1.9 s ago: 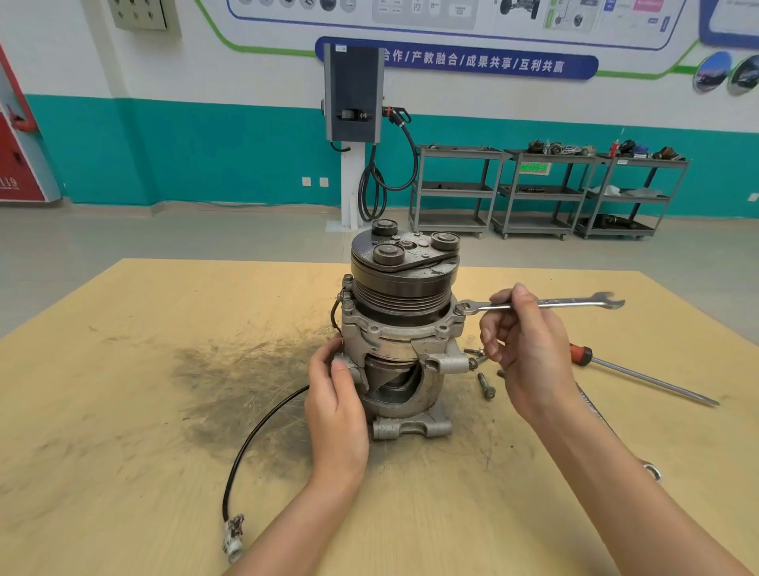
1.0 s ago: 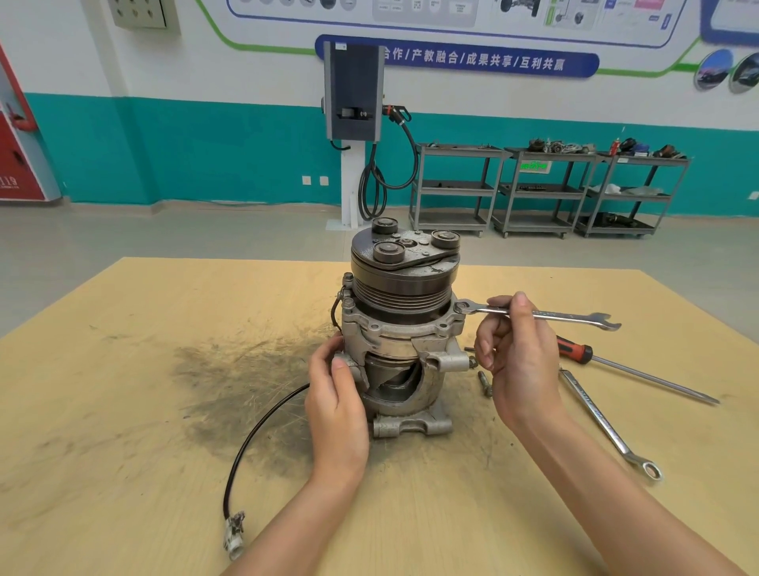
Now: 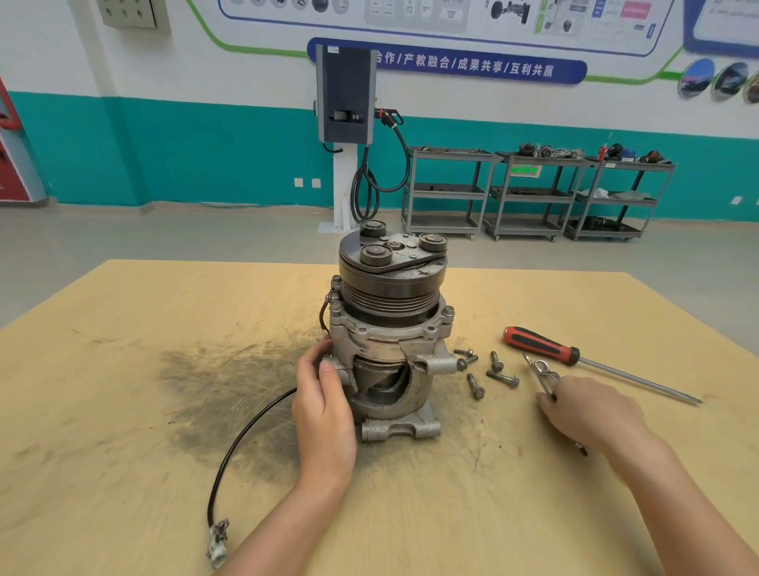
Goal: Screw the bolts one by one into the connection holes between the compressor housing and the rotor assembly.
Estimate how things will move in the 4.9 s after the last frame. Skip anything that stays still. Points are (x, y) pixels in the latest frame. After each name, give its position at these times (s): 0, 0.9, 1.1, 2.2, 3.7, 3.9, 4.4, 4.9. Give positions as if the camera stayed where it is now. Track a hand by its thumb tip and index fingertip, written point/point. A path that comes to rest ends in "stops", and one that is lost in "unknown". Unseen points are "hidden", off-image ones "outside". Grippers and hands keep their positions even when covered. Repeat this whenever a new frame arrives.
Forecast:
open-end wrench: (550, 386) hidden hidden hidden (547, 419) stops
steel bolt: (464, 353) hidden hidden hidden hidden (431, 318) hidden hidden
left hand: (325, 360)/(333, 340) (324, 362)/(318, 337) (326, 361)/(320, 336) (325, 361)/(330, 340) stops
right hand: (540, 387)/(558, 406) (461, 337)/(468, 333) (463, 343)/(470, 345) (468, 324)/(470, 334) (424, 314)/(433, 312) (431, 312)/(430, 310) (425, 314)/(431, 311) (427, 315)/(439, 314)

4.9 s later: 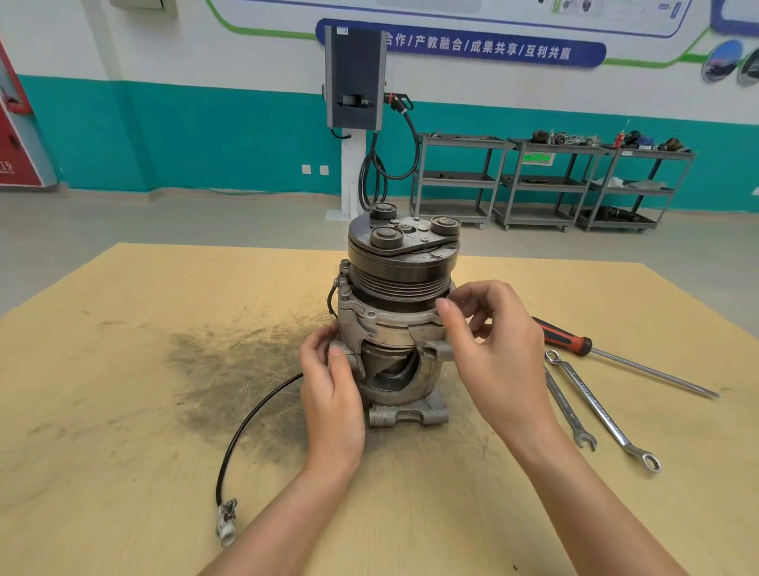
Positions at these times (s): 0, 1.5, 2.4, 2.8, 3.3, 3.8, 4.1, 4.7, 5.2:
right hand: (437, 300)/(449, 299) (435, 303)/(441, 304) (434, 298)/(445, 309) (436, 297)/(440, 304) (421, 302)/(449, 312) (424, 298)/(450, 313) (434, 298)/(439, 303) (426, 300)/(450, 315) (427, 299)/(446, 312)

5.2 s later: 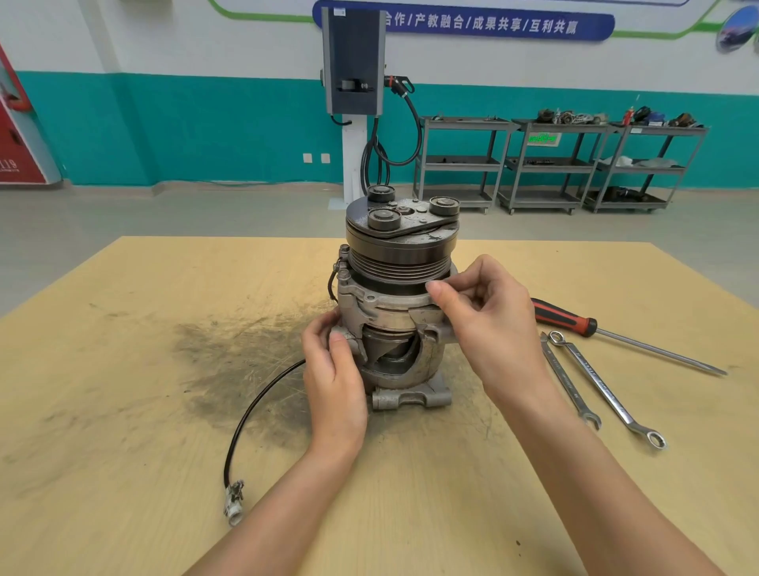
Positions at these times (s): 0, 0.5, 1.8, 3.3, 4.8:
open-end wrench: (567, 382) (567, 382) (567, 382) (564, 379) (541, 273)
right hand: (426, 281)/(446, 294) (425, 282)/(447, 294) (429, 283)/(435, 289) (552, 372)/(569, 369) (526, 269)/(533, 263)

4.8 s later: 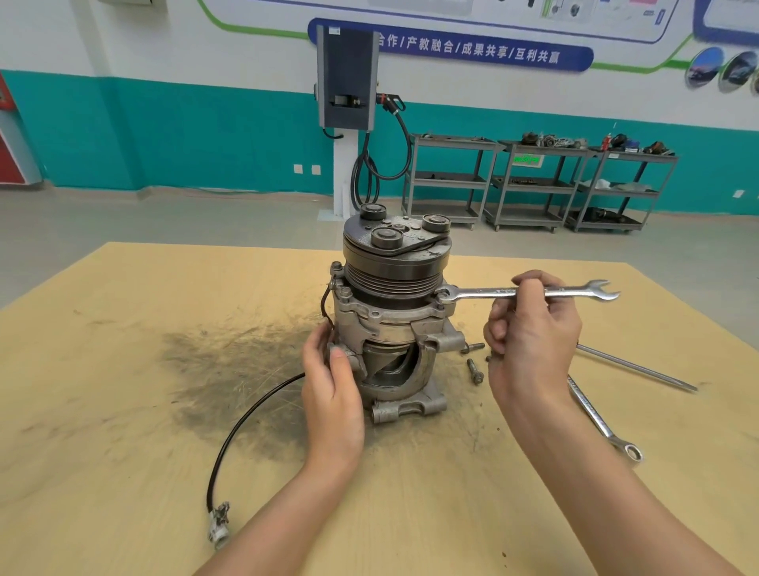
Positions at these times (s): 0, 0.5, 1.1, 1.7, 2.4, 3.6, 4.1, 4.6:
open-end wrench: (528, 292) (531, 307) (501, 285) (536, 325) (538, 320) (536, 324) (529, 335) (529, 341)
right hand: (514, 287)/(520, 282) (513, 302)/(516, 299) (495, 278)/(492, 279) (524, 306)/(503, 312) (530, 301)/(499, 309) (521, 306)/(495, 313) (507, 319)/(489, 315) (504, 322)/(483, 320)

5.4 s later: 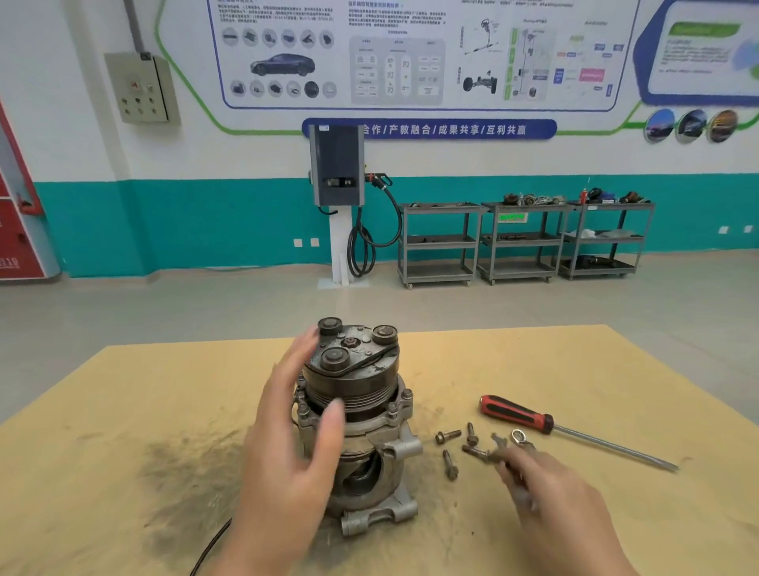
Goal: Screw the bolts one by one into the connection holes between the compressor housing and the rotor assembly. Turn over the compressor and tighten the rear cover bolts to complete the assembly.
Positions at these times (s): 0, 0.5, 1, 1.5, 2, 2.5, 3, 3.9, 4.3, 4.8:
metal compressor with pulley and cable: (358, 428) (355, 428) (354, 426) (345, 426) (318, 418) (287, 418) (257, 431) (347, 452) (350, 455) (324, 451)
open-end wrench: (515, 477) (518, 512) (489, 495) stops
left hand: (338, 401)/(320, 329) (413, 349)/(404, 323) (406, 334)/(396, 334) (387, 326)/(383, 331) (326, 311)/(332, 322) (255, 318)/(274, 318) (188, 346)/(211, 349) (250, 424)/(271, 407) (257, 428)/(278, 411) (217, 446)/(243, 427)
right hand: (484, 487)/(473, 466) (494, 510)/(514, 519) (412, 455)/(417, 431) (371, 495)/(401, 434) (399, 439)/(369, 434) (364, 428)/(351, 427) (341, 420)/(335, 424) (414, 384)/(426, 377) (403, 389)/(418, 387) (363, 368)/(386, 355)

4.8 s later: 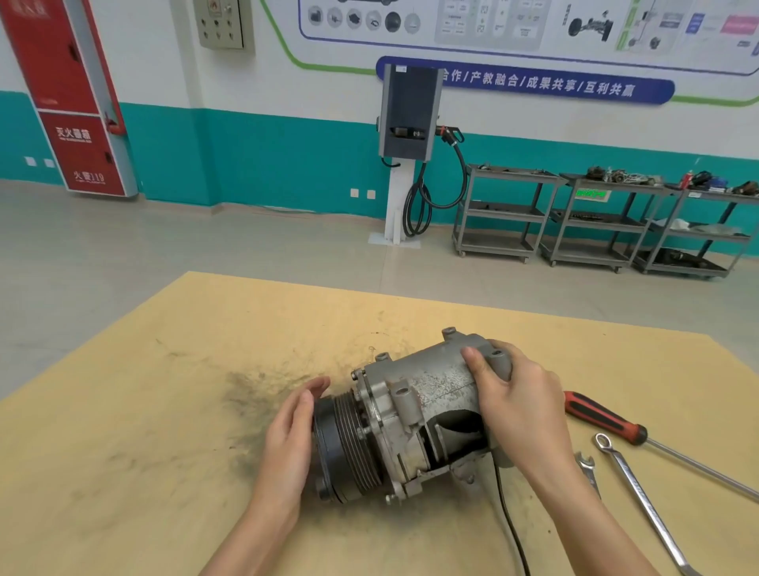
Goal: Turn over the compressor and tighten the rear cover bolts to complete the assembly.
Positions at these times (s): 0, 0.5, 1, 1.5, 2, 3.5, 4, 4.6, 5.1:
metal compressor with pulley and cable: (409, 419) (392, 414) (350, 435) (334, 445) (311, 456) (388, 420) (462, 392) stops
left hand: (305, 392)/(327, 377) (299, 397)/(325, 383) (295, 514)/(275, 388) (344, 557)/(283, 399) (311, 567)/(244, 429) (386, 525)/(335, 423) (459, 484)/(398, 377) (363, 439)/(359, 445) (371, 423)/(376, 423)
right hand: (466, 344)/(483, 333) (444, 335)/(463, 309) (341, 341)/(379, 313) (311, 388)/(350, 325) (254, 435)/(266, 373) (481, 455)/(433, 430) (549, 422)/(497, 402) (610, 434)/(607, 442) (560, 442)/(561, 436)

